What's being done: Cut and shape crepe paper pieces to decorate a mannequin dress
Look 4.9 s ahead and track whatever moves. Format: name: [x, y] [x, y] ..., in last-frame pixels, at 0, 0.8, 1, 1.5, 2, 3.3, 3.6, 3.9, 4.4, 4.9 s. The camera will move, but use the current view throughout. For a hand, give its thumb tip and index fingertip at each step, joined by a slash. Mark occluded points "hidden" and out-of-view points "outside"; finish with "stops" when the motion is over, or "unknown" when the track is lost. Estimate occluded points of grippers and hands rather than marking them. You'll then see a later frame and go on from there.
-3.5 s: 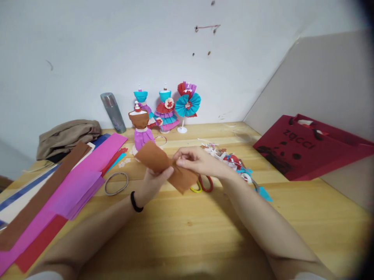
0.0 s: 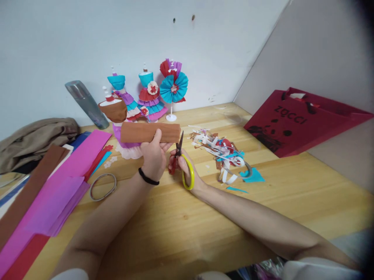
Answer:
brown crepe paper strip: [150, 132] [150, 132] [150, 132] [150, 132] [150, 133] [155, 135] [155, 136] [155, 136] [155, 136] [136, 124]
left hand: [160, 128]/[156, 126] [158, 129]/[153, 126] [158, 129]/[154, 125] [159, 129]/[154, 125] [159, 129]/[155, 126] [166, 131]/[161, 128] [165, 132]/[160, 128] [166, 132]/[162, 130] [165, 133]/[160, 130] [149, 118]/[141, 113]
right hand: [177, 156]/[171, 155] [176, 154]/[171, 155] [176, 154]/[171, 156] [175, 153]/[171, 157] [174, 156]/[171, 159] [178, 148]/[175, 155] [177, 148]/[175, 156] [177, 148]/[175, 156] [177, 148]/[176, 157] [169, 166]/[171, 162]

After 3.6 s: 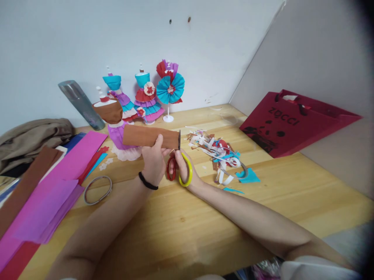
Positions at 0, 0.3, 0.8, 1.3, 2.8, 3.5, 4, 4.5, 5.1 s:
brown crepe paper strip: [151, 137] [152, 137] [152, 137] [131, 126] [165, 144] [164, 146] [160, 150] [150, 161] [151, 161]
scissors with red and yellow handles: [179, 160] [179, 160] [179, 161] [174, 166] [173, 186] stops
left hand: [162, 133]/[157, 129] [163, 134]/[158, 131] [162, 134]/[157, 131] [145, 120]/[137, 114] [173, 154]/[175, 148] [163, 144]/[166, 141] [158, 143]/[148, 152] [147, 156]/[136, 167] [149, 155]/[149, 157]
right hand: [174, 149]/[171, 157] [173, 150]/[172, 157] [173, 150]/[173, 159] [166, 168]/[168, 164] [163, 140]/[167, 140] [167, 140]/[173, 141] [165, 146]/[172, 147] [153, 157]/[154, 143] [153, 155]/[159, 152]

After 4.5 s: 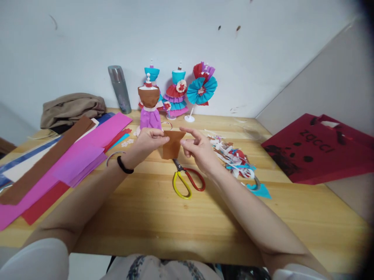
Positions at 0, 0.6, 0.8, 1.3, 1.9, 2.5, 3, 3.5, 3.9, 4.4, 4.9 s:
brown crepe paper strip: [173, 144] [177, 142] [179, 137] [181, 137] [180, 136] [180, 136] [179, 136] [178, 140] [179, 141] [179, 141] [181, 143]
left hand: [172, 139]/[160, 146] [178, 136]/[175, 139] [178, 136]/[174, 138] [178, 134]/[174, 137] [176, 135]/[173, 137] [177, 135]/[171, 135] [174, 135]/[176, 132] [172, 136]/[175, 135] [176, 137]/[175, 128] [181, 141]/[179, 136] [180, 142]/[178, 133]
right hand: [179, 140]/[179, 131] [181, 137]/[185, 137] [183, 136]/[186, 137] [185, 136]/[188, 138] [185, 138]/[189, 139] [185, 138]/[192, 137] [185, 137]/[186, 133] [185, 138]/[182, 137] stops

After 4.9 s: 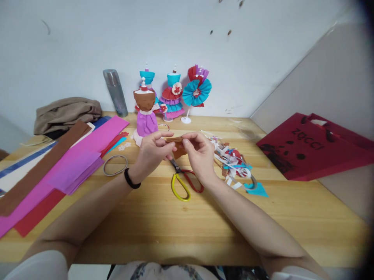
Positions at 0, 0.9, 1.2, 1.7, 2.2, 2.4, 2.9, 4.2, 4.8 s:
brown crepe paper strip: [178, 145] [177, 144] [177, 143] [177, 139] [177, 140] [178, 141] [177, 137] stops

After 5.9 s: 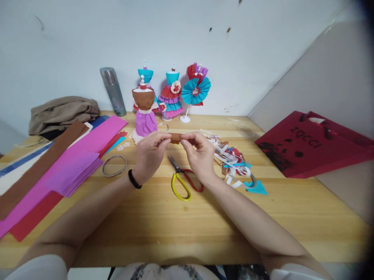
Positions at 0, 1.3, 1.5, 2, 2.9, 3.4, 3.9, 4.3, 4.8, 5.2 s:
left hand: [168, 140]/[172, 139] [179, 146]/[175, 139] [176, 141]/[172, 140] [175, 143]/[172, 142] [174, 142]/[170, 141] [173, 142]/[169, 141] [170, 142]/[171, 138] [167, 141]/[169, 140] [170, 140]/[167, 140] [171, 141]/[168, 141]

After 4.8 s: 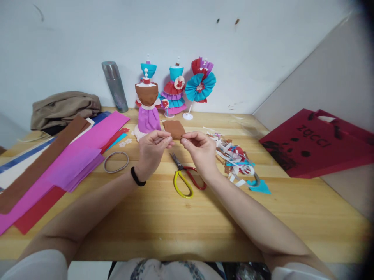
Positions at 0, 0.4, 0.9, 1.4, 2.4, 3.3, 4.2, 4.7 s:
left hand: [174, 137]/[170, 136] [175, 138]/[171, 138] [173, 138]/[170, 137] [169, 140]/[174, 135] [170, 139]/[170, 137] [173, 140]/[170, 139] [181, 148]/[175, 137] [180, 145]/[169, 140]

